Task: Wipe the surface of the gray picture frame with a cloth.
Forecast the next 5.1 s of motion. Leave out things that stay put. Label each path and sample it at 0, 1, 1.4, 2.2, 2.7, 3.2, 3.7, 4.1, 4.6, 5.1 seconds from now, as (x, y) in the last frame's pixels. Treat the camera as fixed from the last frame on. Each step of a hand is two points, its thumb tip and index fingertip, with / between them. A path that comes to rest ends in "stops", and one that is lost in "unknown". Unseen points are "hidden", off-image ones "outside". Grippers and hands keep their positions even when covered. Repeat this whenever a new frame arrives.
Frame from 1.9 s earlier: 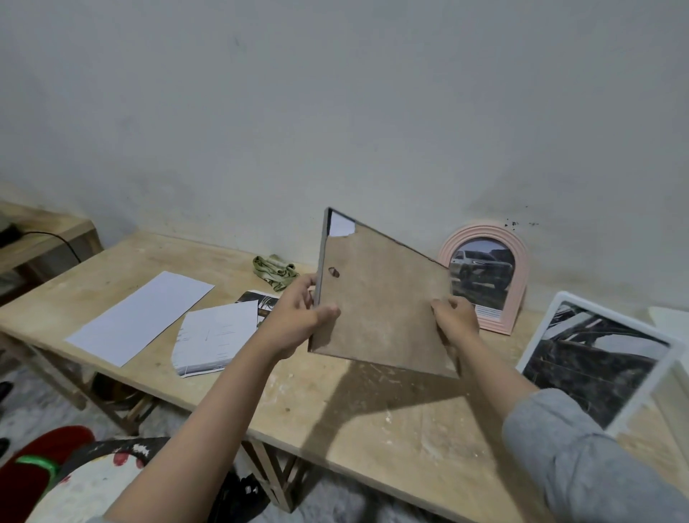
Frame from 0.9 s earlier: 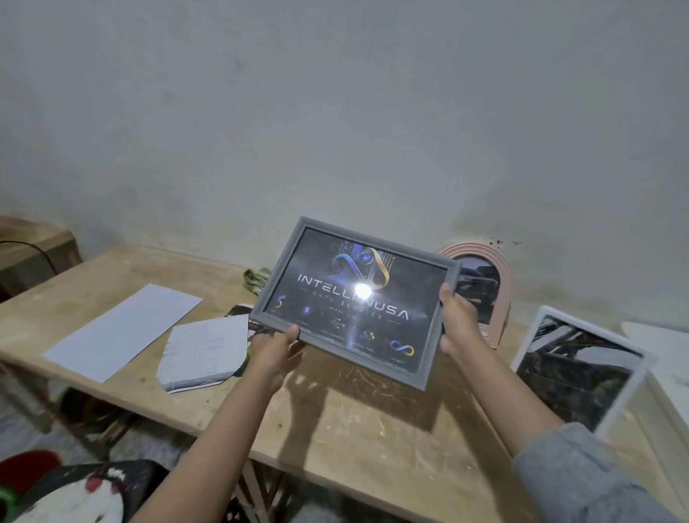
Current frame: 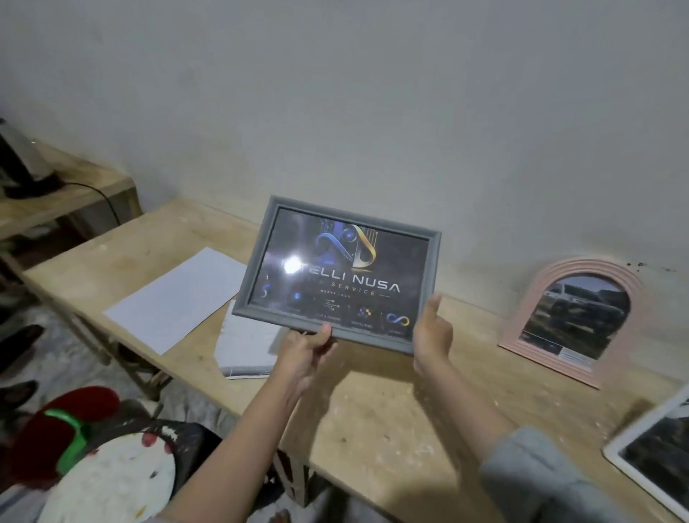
gray picture frame: (339, 274) (247, 271) (223, 267) (278, 244) (353, 244) (416, 254) (415, 264) (452, 268) (442, 251) (460, 251)
green cloth: (325, 264) (325, 264) (325, 264) (323, 211) (403, 290) (482, 236) (476, 331) (482, 227) (458, 302) (487, 217)
left hand: (333, 330)/(331, 325) (184, 276)/(189, 283) (155, 278)/(158, 286) (213, 246)/(219, 253) (287, 239)/(289, 247) (337, 244)/(339, 254) (341, 248)/(347, 258) (367, 244)/(372, 258) (362, 236)/(369, 249) (373, 231)/(380, 243)
right hand: (436, 293)/(413, 320) (343, 278)/(343, 285) (313, 274)/(325, 255) (343, 226)/(332, 213) (424, 311)/(409, 294) (497, 264)/(490, 231) (487, 332)/(463, 321) (498, 247)/(491, 211) (474, 320)/(453, 294) (511, 248)/(490, 207)

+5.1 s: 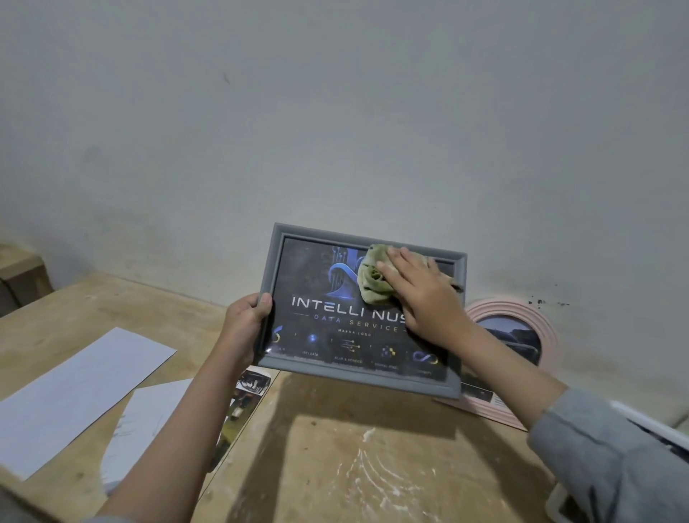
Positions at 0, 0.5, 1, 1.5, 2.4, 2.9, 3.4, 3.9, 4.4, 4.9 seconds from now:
gray picture frame: (362, 311) (346, 314) (376, 317) (358, 305) (358, 307) (387, 313) (373, 303) (377, 299) (356, 298) (346, 289)
green cloth: (379, 275) (350, 394) (345, 294) (324, 383) (328, 375) (314, 239) (297, 354) (318, 245) (284, 376) (300, 366)
left hand: (271, 298)/(276, 311) (260, 302)/(264, 317) (281, 296)/(285, 313) (267, 299)/(274, 313) (269, 300)/(276, 315) (290, 286)/(297, 304) (277, 289)/(274, 313) (275, 282)/(286, 300) (257, 295)/(278, 304) (249, 305)/(265, 317)
right hand: (411, 302)/(383, 263) (380, 388)/(348, 380) (369, 310)/(351, 272) (348, 375)/(326, 356) (361, 383)/(323, 364) (346, 255)/(317, 220) (325, 369)/(286, 352) (341, 258)/(322, 223) (321, 377)/(277, 363) (314, 368)/(290, 369)

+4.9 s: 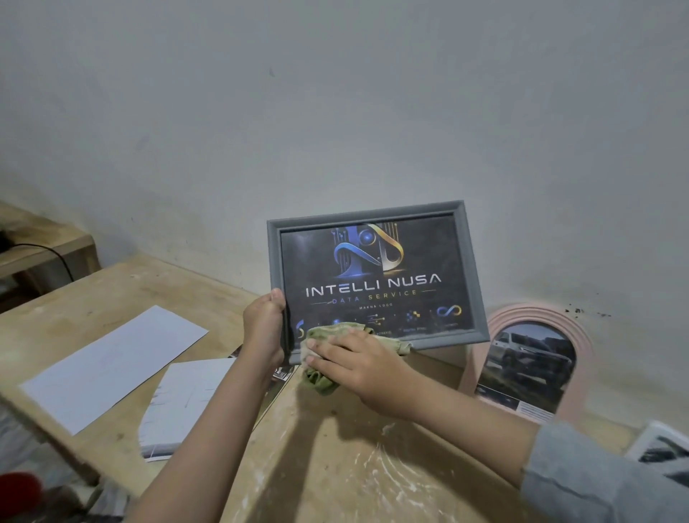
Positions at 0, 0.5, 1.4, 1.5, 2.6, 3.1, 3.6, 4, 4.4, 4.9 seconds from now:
gray picture frame: (376, 283) (347, 292) (394, 328) (389, 336) (360, 306) (352, 304) (349, 282) (381, 312) (377, 331) (379, 322)
green cloth: (327, 354) (417, 356) (355, 250) (362, 255) (453, 276) (442, 349) (426, 324) (317, 234) (311, 257) (301, 332)
left hand: (281, 291)/(296, 304) (257, 285)/(262, 300) (304, 299)/(308, 320) (299, 304)/(303, 326) (266, 293)/(274, 315) (264, 298)/(270, 316) (265, 293)/(268, 309) (290, 292)/(297, 320) (247, 282)/(309, 310) (253, 285)/(296, 314)
right hand: (342, 356)/(317, 356) (438, 354)/(409, 348) (374, 243)/(346, 236) (376, 252)/(350, 247) (473, 280)/(449, 268) (468, 375)/(434, 344) (445, 323)/(416, 315) (345, 247)/(326, 211) (336, 284)/(315, 244) (328, 350)/(292, 331)

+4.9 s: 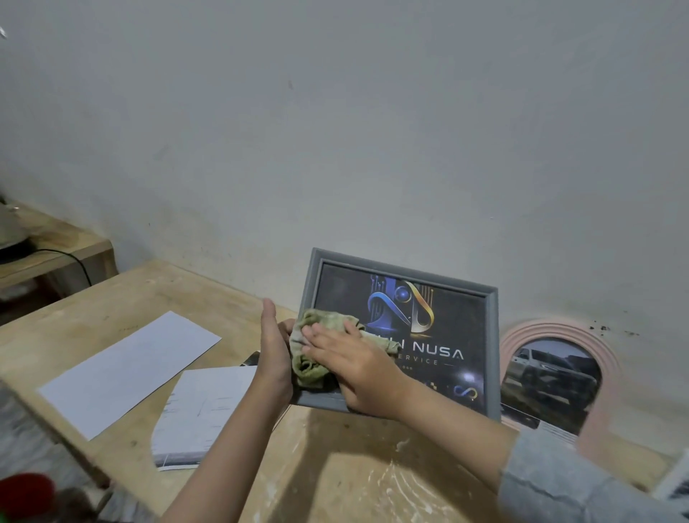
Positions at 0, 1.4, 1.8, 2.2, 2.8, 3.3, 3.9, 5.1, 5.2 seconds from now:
gray picture frame: (397, 338) (381, 336) (302, 324) (187, 314) (170, 320) (242, 311) (377, 323) (397, 329) (397, 329)
green cloth: (318, 345) (324, 302) (272, 391) (280, 327) (293, 328) (294, 331) stops
left hand: (269, 296)/(313, 327) (285, 317)/(294, 352) (207, 318)/(219, 346) (94, 322)/(104, 343) (84, 321)/(93, 342) (171, 298)/(177, 320) (310, 302)/(318, 315) (393, 340)/(381, 335) (426, 348)/(416, 342)
right hand: (345, 364)/(308, 344) (348, 343)/(311, 299) (308, 400)/(267, 385) (297, 334)/(283, 323) (300, 344)/(285, 329) (309, 309)/(319, 302) (424, 340)/(450, 327) (495, 390)/(524, 385) (522, 396)/(551, 391)

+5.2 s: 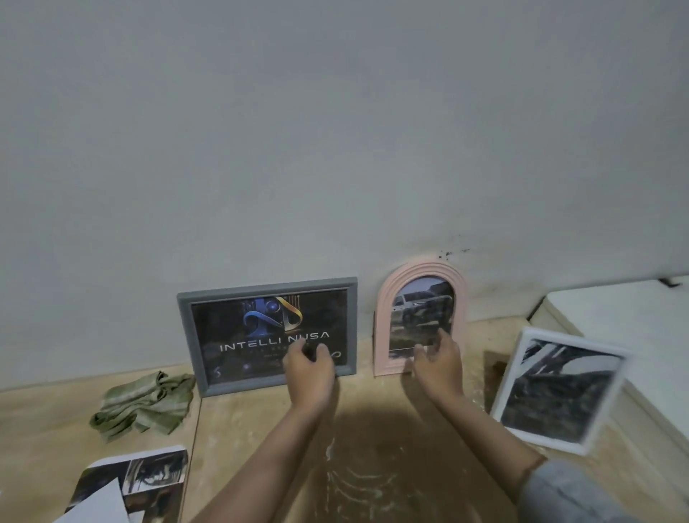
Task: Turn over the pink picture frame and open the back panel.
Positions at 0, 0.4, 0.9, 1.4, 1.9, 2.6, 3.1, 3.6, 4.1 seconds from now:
pink arched picture frame: (421, 316) (416, 315) (415, 317) (416, 438) outside outside outside stops
brown arched back panel: hidden hidden hidden (430, 444) outside outside outside outside outside
printed car brochure cutout: (421, 315) (419, 315) (416, 324) hidden hidden hidden hidden hidden outside
left hand: (320, 346)/(304, 341) (406, 295)/(379, 293) (374, 290)/(374, 293) (346, 433)/(360, 431) outside outside/(300, 507) outside outside/(265, 507) outside/(464, 518)
right hand: (416, 346)/(431, 327) (449, 306)/(476, 290) (476, 305)/(473, 293) (442, 508)/(428, 483) outside outside outside/(436, 502) outside/(428, 500) outside/(601, 507)

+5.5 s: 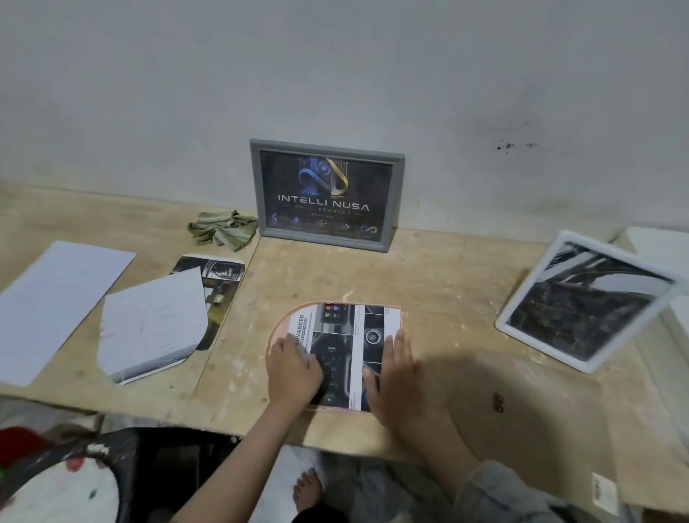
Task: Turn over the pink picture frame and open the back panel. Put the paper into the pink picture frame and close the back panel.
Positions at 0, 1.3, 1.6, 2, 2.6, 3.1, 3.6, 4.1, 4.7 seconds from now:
printed car brochure cutout: (339, 356) (194, 321) (92, 319) (43, 318) (50, 313) stops
white paper with cut corners: (153, 325) (153, 325) (153, 325) (153, 325) (153, 325) (195, 334) (190, 328) (267, 299) (353, 366)
left hand: (310, 356)/(294, 342) (145, 334)/(122, 329) (49, 332)/(18, 342) (25, 323)/outside (60, 326)/(32, 331) (144, 348)/(84, 363) (146, 351)/(99, 362) (180, 311)/(172, 298) (304, 343)/(290, 302)
right hand: (365, 373)/(386, 351) (225, 296)/(232, 271) (107, 278)/(120, 260) (49, 285)/(62, 271) (108, 288)/(118, 275) (155, 323)/(148, 286) (144, 292)/(142, 277) (257, 259)/(268, 251) (361, 350)/(387, 329)

